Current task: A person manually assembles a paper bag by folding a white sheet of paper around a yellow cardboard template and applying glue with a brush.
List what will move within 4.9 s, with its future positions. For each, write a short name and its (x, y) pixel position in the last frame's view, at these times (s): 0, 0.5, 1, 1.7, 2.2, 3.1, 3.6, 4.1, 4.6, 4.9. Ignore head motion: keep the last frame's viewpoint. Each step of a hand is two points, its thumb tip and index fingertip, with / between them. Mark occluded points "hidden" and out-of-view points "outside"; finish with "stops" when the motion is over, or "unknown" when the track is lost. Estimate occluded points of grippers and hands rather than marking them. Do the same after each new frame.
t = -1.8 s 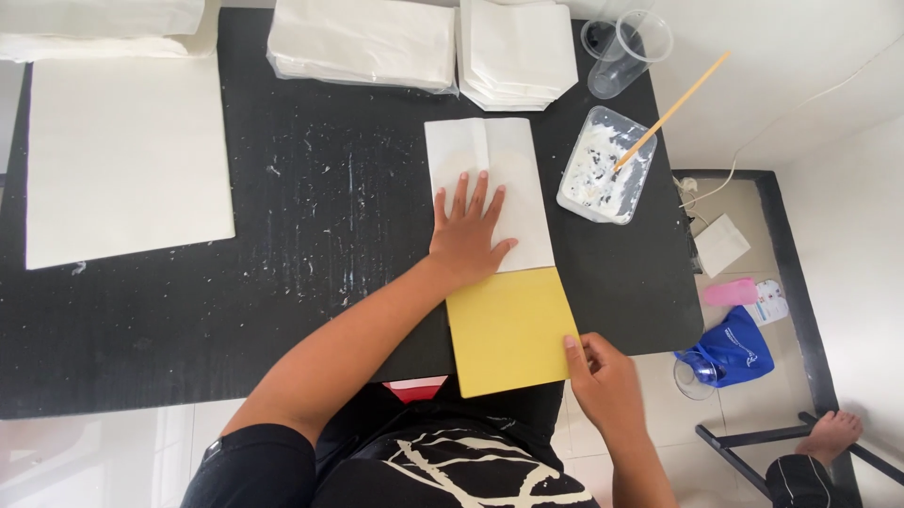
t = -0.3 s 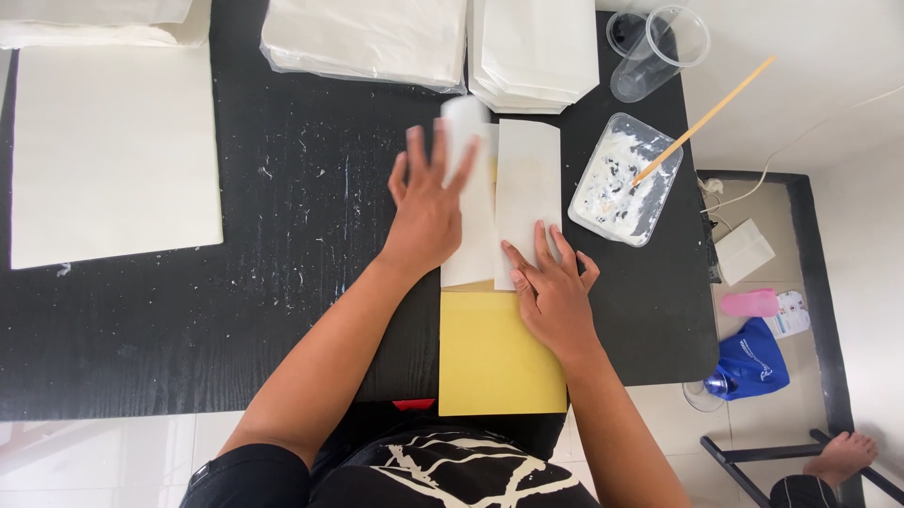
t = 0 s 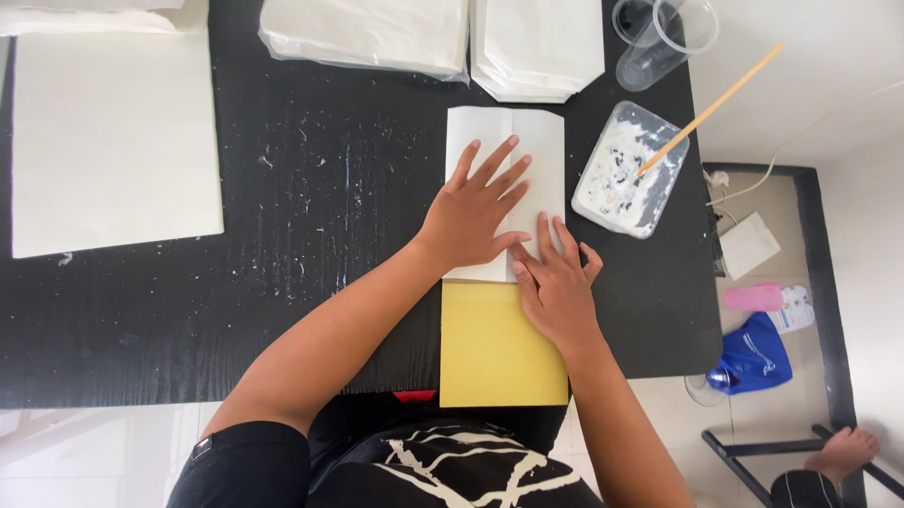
wooden glue brush: (708, 113) (708, 113) (708, 113) (722, 114) (756, 122) (753, 126) (632, 122) (491, 175) (471, 191) (474, 189)
creased white paper sheet: (504, 193) (490, 194) (471, 193) (465, 185) stops
left hand: (534, 241)/(527, 188) (449, 205)/(402, 180) (493, 257)/(497, 220) (493, 261)/(493, 226) (495, 259)/(495, 223) (499, 265)/(502, 227) (509, 279)/(505, 221) (510, 275)/(504, 225) (505, 273)/(501, 232) (504, 270)/(498, 230)
right hand: (518, 264)/(508, 242) (516, 264)/(503, 240) (512, 248)/(506, 240) (718, 110)/(720, 110) (737, 131)/(727, 129) (741, 125)/(736, 126) (650, 108)/(654, 113) (479, 180)/(493, 170) (446, 204)/(458, 196) (456, 198)/(466, 192)

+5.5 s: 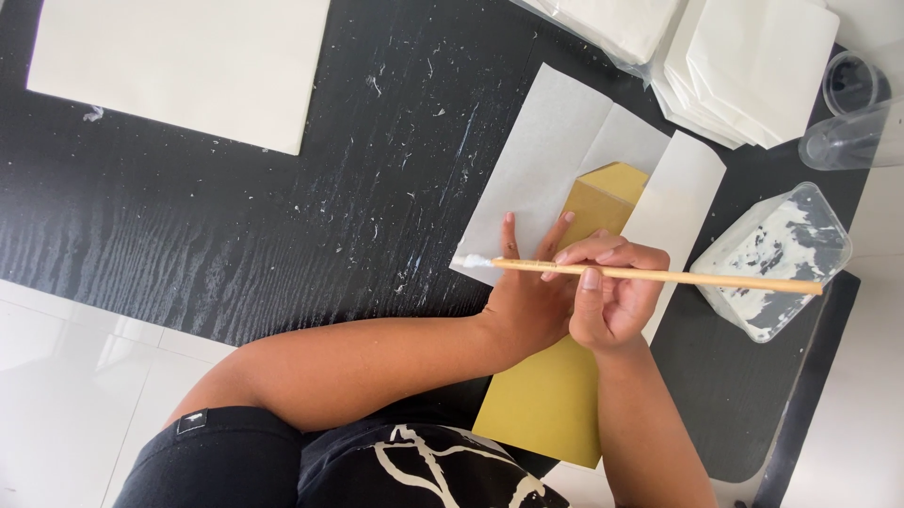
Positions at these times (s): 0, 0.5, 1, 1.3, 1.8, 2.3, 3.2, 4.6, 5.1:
wooden glue brush: (640, 274) (646, 272) (642, 271) (646, 274) (617, 266) (655, 237) (656, 242) (677, 221) (664, 219)
left hand: (586, 320)/(598, 275) (585, 319)/(599, 275) (584, 318)/(595, 273) (585, 317)/(601, 271) (586, 317)/(594, 271) (598, 327)/(601, 268) (595, 326)/(604, 268) (599, 328)/(608, 276) (602, 329)/(604, 274)
right hand: (590, 270)/(601, 265) (599, 268)/(611, 262) (595, 266)/(607, 256) (600, 270)/(612, 260) (577, 266)/(588, 258) (621, 223)/(636, 229) (618, 231)/(635, 235) (626, 212)/(643, 211) (602, 209)/(616, 206)

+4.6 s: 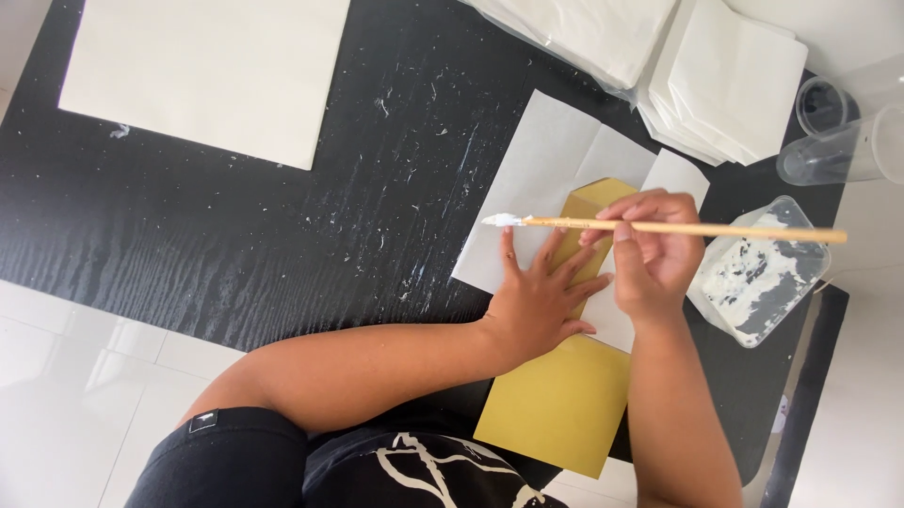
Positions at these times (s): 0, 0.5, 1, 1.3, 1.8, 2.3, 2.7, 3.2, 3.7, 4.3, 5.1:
wooden glue brush: (664, 227) (652, 225) (641, 230) (639, 229) (658, 183) (672, 190) (683, 197) (646, 230) (669, 224) (610, 267) (675, 177)
left hand: (595, 332)/(603, 283) (599, 332)/(599, 282) (600, 332)/(592, 283) (600, 332)/(596, 283) (599, 334)/(603, 284) (600, 334)/(600, 284) (599, 333)/(599, 284) (600, 331)/(598, 280) (600, 332)/(599, 279) (597, 324)/(581, 272) (598, 332)/(605, 282)
right hand: (618, 219)/(633, 218) (596, 217)/(609, 214) (584, 231)/(594, 224) (581, 233)/(590, 225) (620, 177)/(631, 175) (631, 179)/(645, 179) (637, 181)/(654, 182) (588, 221)/(602, 213) (612, 210)/(626, 202) (558, 260)/(563, 253) (642, 170)/(653, 167)

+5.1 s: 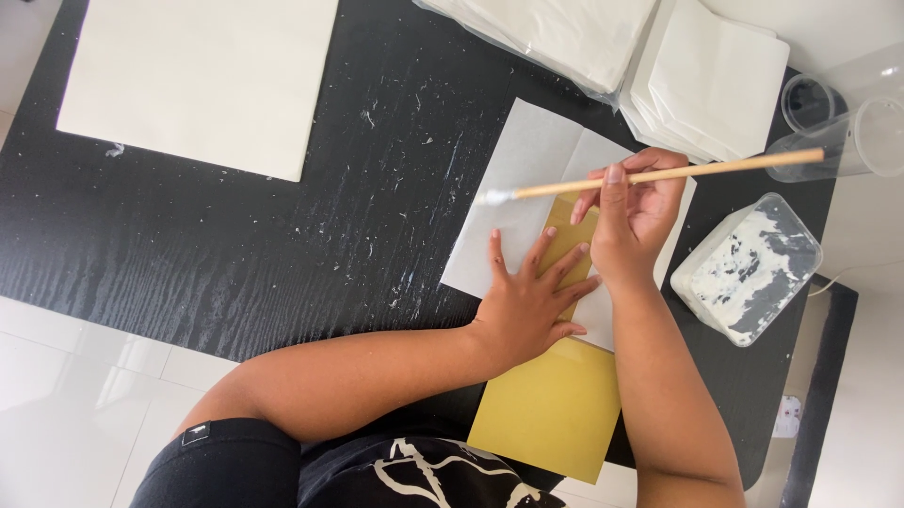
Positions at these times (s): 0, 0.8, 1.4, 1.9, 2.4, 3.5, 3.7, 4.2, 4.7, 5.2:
wooden glue brush: (650, 176) (648, 193) (631, 203) (644, 186) (651, 185) outside outside outside outside (830, 152)
right hand: (618, 170)/(629, 167) (609, 180)/(630, 171) (591, 191)/(609, 179) (611, 182)/(627, 166) (617, 175)/(621, 171) outside outside outside outside (820, 131)/(813, 137)

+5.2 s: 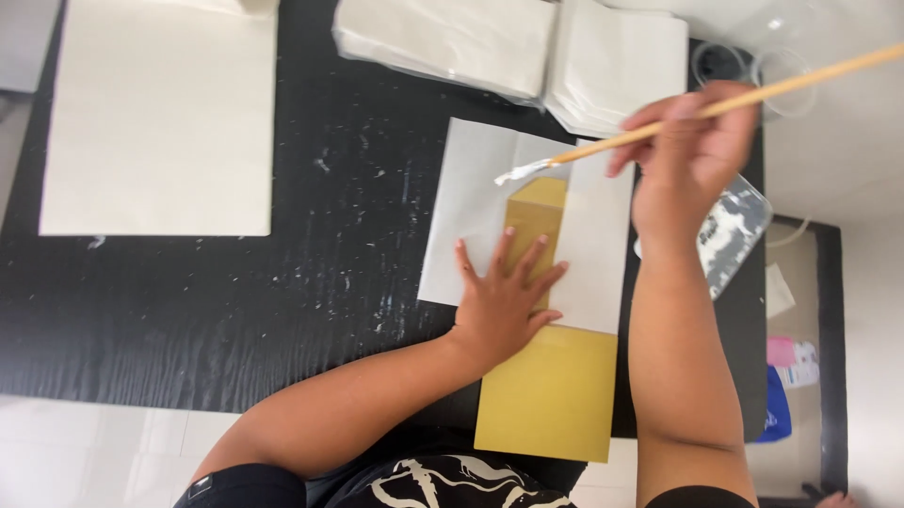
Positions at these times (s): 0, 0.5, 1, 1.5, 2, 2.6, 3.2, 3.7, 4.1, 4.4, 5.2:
wooden glue brush: (701, 114) (580, 92) (571, 103) (560, 112) (570, 107) (561, 112) (582, 107) stops
right hand: (684, 99)/(687, 104) (543, 92)/(551, 93) (541, 104)/(546, 104) (549, 108)/(548, 108) (551, 107)/(552, 102) (542, 111)/(544, 108) (559, 109)/(561, 102) stops

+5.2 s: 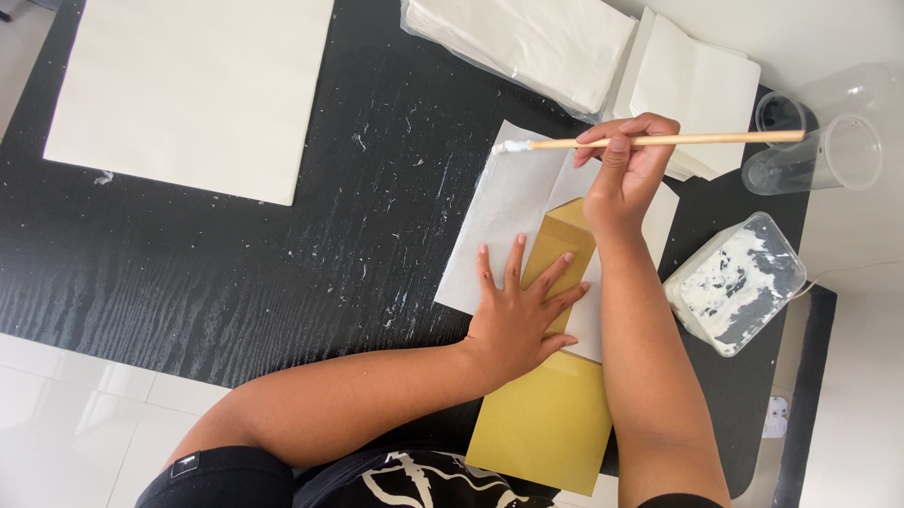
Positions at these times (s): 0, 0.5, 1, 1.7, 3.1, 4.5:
right hand: (623, 137)/(624, 129) (634, 134)/(630, 122) (631, 129)/(635, 116) (644, 124)/(648, 113) (640, 134)/(642, 122) (638, 137)/(640, 124)

